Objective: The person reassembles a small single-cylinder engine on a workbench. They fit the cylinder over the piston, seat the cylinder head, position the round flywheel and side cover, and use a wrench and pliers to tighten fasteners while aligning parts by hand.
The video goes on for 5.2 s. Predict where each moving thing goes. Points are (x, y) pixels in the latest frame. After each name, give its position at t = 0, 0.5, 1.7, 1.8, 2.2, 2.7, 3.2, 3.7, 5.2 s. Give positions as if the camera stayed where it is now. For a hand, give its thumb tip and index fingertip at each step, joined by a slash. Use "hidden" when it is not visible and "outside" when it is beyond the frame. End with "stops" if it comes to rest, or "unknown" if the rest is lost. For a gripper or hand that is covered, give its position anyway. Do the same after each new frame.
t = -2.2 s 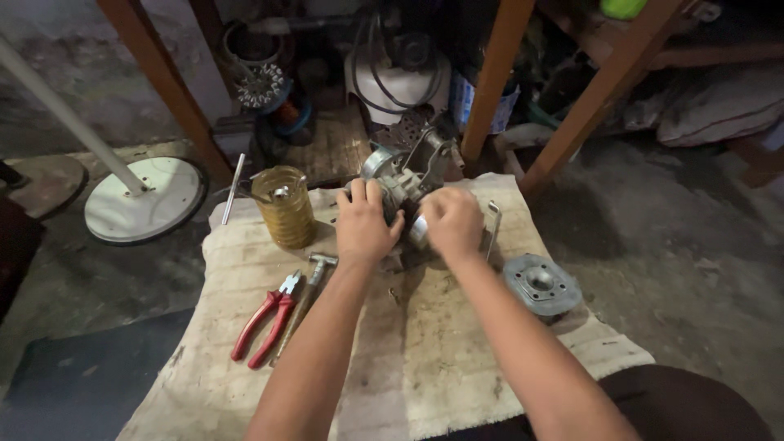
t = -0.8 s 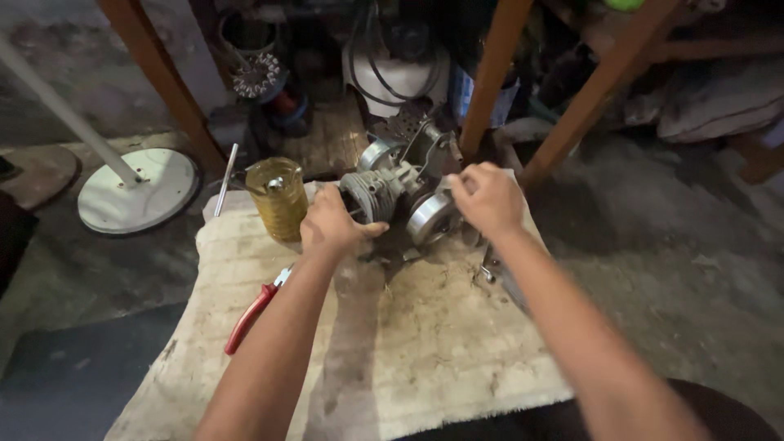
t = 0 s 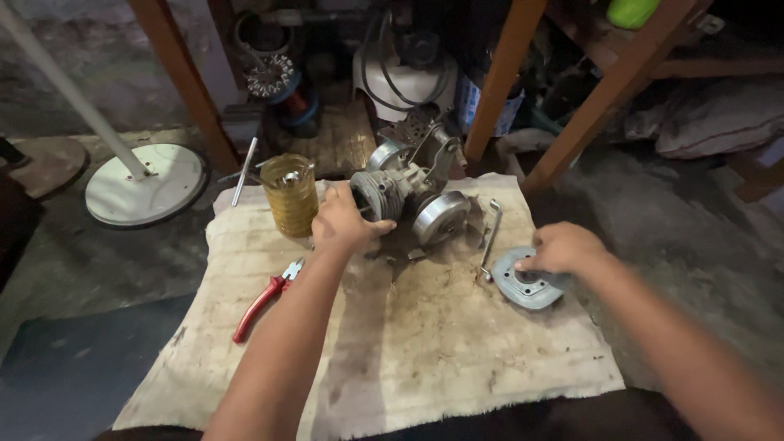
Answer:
brown sandpaper strip: hidden hidden hidden hidden (385, 179) (376, 169) (373, 166) (383, 168) (383, 170)
grey finned cylinder head: (527, 279) (522, 276) (538, 266) stops
left hand: (391, 227)/(346, 190) (391, 219)/(346, 170) (389, 235)/(344, 189) stops
right hand: (520, 268)/(539, 251) (508, 259)/(524, 238) (428, 164)/(431, 162) (403, 167)/(406, 160) (390, 183)/(377, 173) (383, 174)/(380, 165) (379, 171)/(384, 163) (381, 167)/(391, 169) (383, 171)/(383, 163)

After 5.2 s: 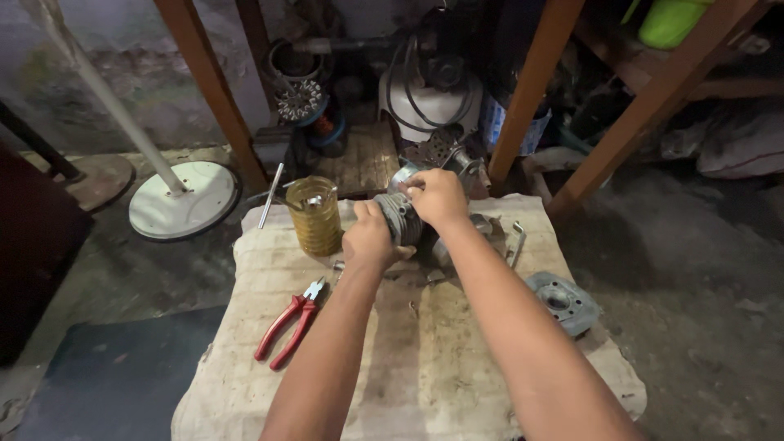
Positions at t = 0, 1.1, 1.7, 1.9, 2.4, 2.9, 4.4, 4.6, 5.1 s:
brown sandpaper strip: (405, 189) (410, 192) (411, 188) (411, 189) (415, 199) (414, 202) (415, 193) stops
right hand: (406, 190)/(406, 182) (407, 193)/(412, 188) (423, 205)/(414, 182) (419, 200)/(419, 178) (421, 207)/(416, 189) (419, 207)/(412, 191) (406, 191)/(418, 194) (400, 188)/(411, 186) (403, 190)/(413, 186)

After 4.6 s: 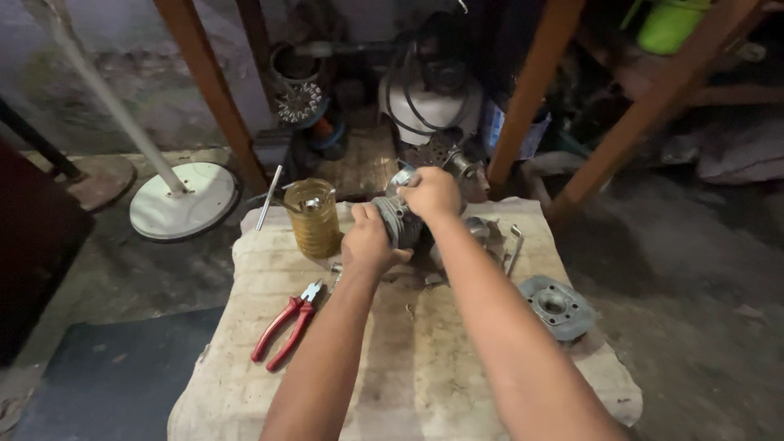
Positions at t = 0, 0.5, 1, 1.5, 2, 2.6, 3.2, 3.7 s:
brown sandpaper strip: (413, 194) (412, 192) (410, 189) (413, 190) (415, 191) (451, 196) (475, 205) (478, 208)
right hand: (399, 191)/(411, 189) (402, 193)/(412, 188) (400, 197)/(410, 196) (391, 193)/(401, 186) (403, 199)/(413, 198) (456, 193)/(454, 198) (479, 208)/(475, 199) (483, 218)/(476, 211)

